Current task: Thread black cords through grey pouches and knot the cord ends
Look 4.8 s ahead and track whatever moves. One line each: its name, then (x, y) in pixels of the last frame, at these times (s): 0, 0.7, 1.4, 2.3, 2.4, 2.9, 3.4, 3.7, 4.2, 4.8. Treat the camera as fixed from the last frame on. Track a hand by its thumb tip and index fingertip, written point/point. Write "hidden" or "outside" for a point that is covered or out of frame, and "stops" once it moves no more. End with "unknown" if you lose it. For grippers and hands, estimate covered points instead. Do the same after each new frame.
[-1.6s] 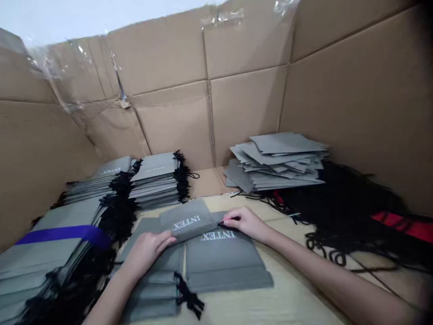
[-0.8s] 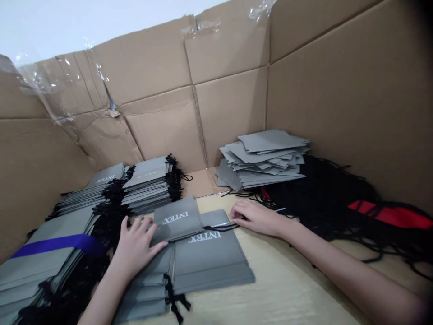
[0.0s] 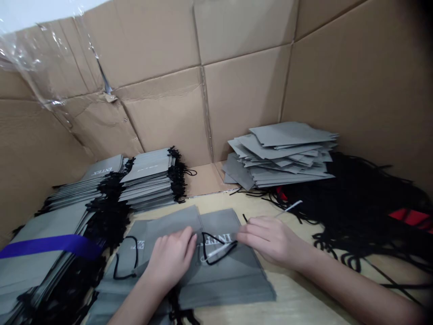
black cord: (210, 250) (204, 252) (202, 253) (201, 253) (200, 253) (201, 253) (200, 256) stops
left hand: (194, 236)/(191, 245) (196, 244)/(193, 256) (199, 244)/(196, 255) (198, 246)/(196, 255) (197, 245)/(197, 253) (197, 242)/(195, 247) (198, 242)/(193, 255) (197, 244)/(192, 257) (196, 242)/(194, 252) (197, 242)/(192, 256)
right hand: (245, 238)/(237, 240) (248, 231)/(238, 235) (252, 231)/(240, 232) (252, 231)/(241, 233) (252, 232)/(241, 234) (250, 230)/(238, 236) (252, 234)/(240, 237) (252, 234)/(239, 237) (253, 233)/(239, 239) (250, 237)/(240, 239)

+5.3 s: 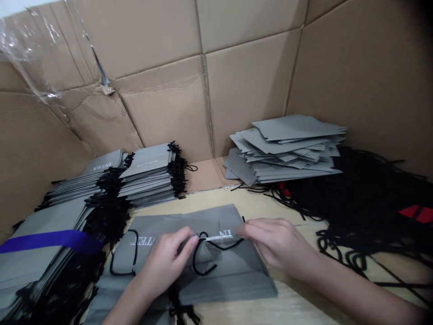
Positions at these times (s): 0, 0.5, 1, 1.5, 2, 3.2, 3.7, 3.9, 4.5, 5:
grey INTEX pouch: (169, 231) (168, 233) (168, 233) (166, 233) (181, 224) (193, 223) stops
black cord: (198, 251) (197, 255) (198, 256) (198, 246) (198, 243) (203, 243) (205, 244) (205, 244) (205, 248) (213, 254)
long threading needle: (260, 231) (258, 236) (261, 239) (265, 233) (262, 238) (261, 236) (263, 236) (263, 236) (263, 235) (266, 244)
left hand: (196, 237)/(190, 252) (197, 240)/(190, 257) (198, 242)/(190, 258) (194, 237)/(190, 234) (191, 234)/(188, 232) (195, 238)/(201, 241) (196, 242)/(200, 250) (195, 243)/(198, 251) (198, 245)/(199, 253) (193, 245)/(203, 243)
right hand: (251, 231)/(239, 238) (243, 241)/(229, 241) (245, 244)/(231, 245) (243, 237)/(232, 236) (237, 235)/(229, 236) (247, 238)/(231, 236) (247, 238)/(231, 237) (247, 239)/(232, 239) (249, 241)/(232, 240) (245, 247)/(228, 246)

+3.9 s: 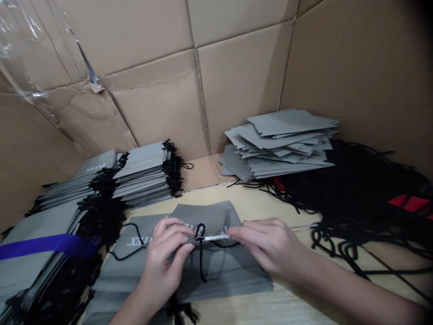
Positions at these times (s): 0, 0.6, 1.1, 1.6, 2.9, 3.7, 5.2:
grey INTEX pouch: (189, 220) (190, 220) (187, 219) (188, 213) (172, 225) (180, 230) (185, 238)
black cord: (201, 242) (201, 246) (208, 252) (211, 246) (210, 253) (216, 265) (222, 268)
long threading needle: (257, 231) (257, 231) (261, 239) (258, 242) (254, 249) (264, 260) (270, 267)
left hand: (190, 241)/(193, 249) (193, 243)/(195, 251) (189, 243)/(199, 241) (196, 237)/(199, 234) (195, 239)/(199, 241) (198, 250)/(209, 251) (207, 253)/(216, 263)
right hand: (242, 235)/(227, 236) (244, 237)/(228, 236) (240, 243)/(223, 243) (228, 238)/(223, 244) (237, 249)/(229, 259) (238, 263)/(228, 271) (233, 265)/(231, 273)

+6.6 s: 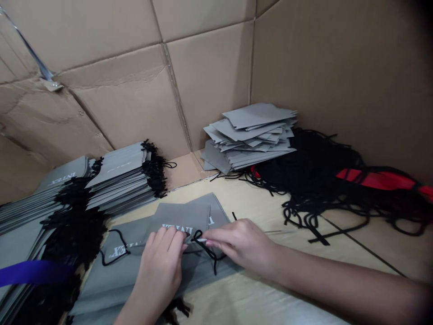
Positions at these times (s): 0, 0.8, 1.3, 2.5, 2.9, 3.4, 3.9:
grey INTEX pouch: (167, 226) (171, 227) (173, 230) (162, 217) (166, 223) (157, 230) (162, 229)
black cord: (205, 246) (211, 251) (208, 257) (193, 239) (204, 241) (203, 246) (208, 250)
long threading needle: (237, 236) (244, 247) (263, 241) (221, 222) (221, 235) (205, 227) (202, 234)
left hand: (181, 241)/(185, 246) (192, 243)/(193, 247) (192, 243)/(195, 257) (169, 230)/(173, 235) (185, 236)/(188, 243) (181, 233)/(181, 240) (189, 236)/(187, 244)
right hand: (209, 241)/(205, 241) (210, 244)/(217, 263) (218, 247)/(208, 246) (227, 222)/(230, 229) (216, 237)/(218, 238) (229, 219)/(222, 229) (226, 228)/(219, 239)

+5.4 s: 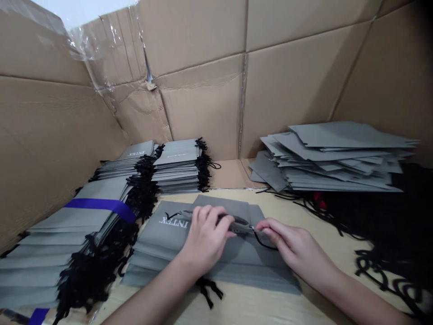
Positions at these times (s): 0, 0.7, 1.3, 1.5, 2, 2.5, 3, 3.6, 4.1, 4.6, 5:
grey INTEX pouch: (215, 215) (213, 218) (213, 219) (214, 217) (216, 223) (224, 225) (224, 226) (227, 225) (221, 221) (229, 228) (233, 230)
black cord: (260, 241) (255, 249) (251, 249) (251, 248) (263, 256) (259, 262) (265, 262) (255, 235) (177, 214) (188, 217) (187, 224)
long threading needle: (249, 227) (245, 240) (246, 243) (246, 241) hidden hidden hidden hidden hidden hidden (193, 222)
left hand: (231, 229)/(230, 220) (244, 243)/(238, 240) (243, 239)/(244, 245) (244, 240)/(246, 248) (251, 246)/(248, 250) (260, 261)/(254, 261) (262, 262)/(261, 262) (213, 225)/(217, 210) (182, 215)/(183, 210) (187, 216)/(189, 220) (193, 221)/(190, 224)
right hand: (266, 229)/(257, 233) (258, 241)/(249, 244) (257, 243)/(249, 249) (257, 244)/(251, 250) (262, 232)/(255, 221) (263, 236)/(246, 232) (259, 237)/(245, 241) (256, 235)/(267, 257) (257, 231)/(259, 239) (265, 229)/(270, 236) (269, 226)/(276, 234)

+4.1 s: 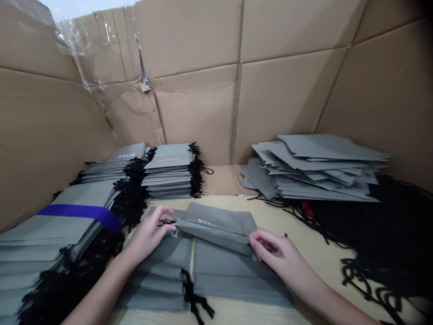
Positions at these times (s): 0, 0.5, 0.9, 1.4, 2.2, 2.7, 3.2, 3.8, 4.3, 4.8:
grey INTEX pouch: (213, 230) (221, 238) (226, 240) (230, 237) (228, 234) (230, 240) (229, 239) (237, 238) (243, 236) (252, 234)
black cord: (168, 222) (179, 226) (178, 233) (178, 234) (169, 211) (177, 225) (168, 212) (174, 221) (181, 219) (188, 221)
long threading needle: hidden hidden (185, 231) (187, 222) (185, 215) (185, 204) (186, 205) (190, 217) (197, 217) (206, 219)
left hand: (173, 223)/(175, 217) (179, 225)/(181, 229) (185, 230)/(181, 233) (168, 209)/(175, 221) (181, 219)/(184, 215) (172, 229)/(174, 233) (173, 213)/(175, 205) (176, 220)/(174, 224) (178, 218)/(176, 218) (177, 219)/(172, 222)
right hand: (249, 240)/(252, 249) (258, 239)/(262, 246) (261, 235)/(268, 243) (262, 226)/(271, 239) (260, 231)/(269, 243) (265, 232)/(266, 241) (264, 228)/(272, 243) (268, 222)/(270, 233) (272, 217)/(271, 224) (277, 216)/(283, 227)

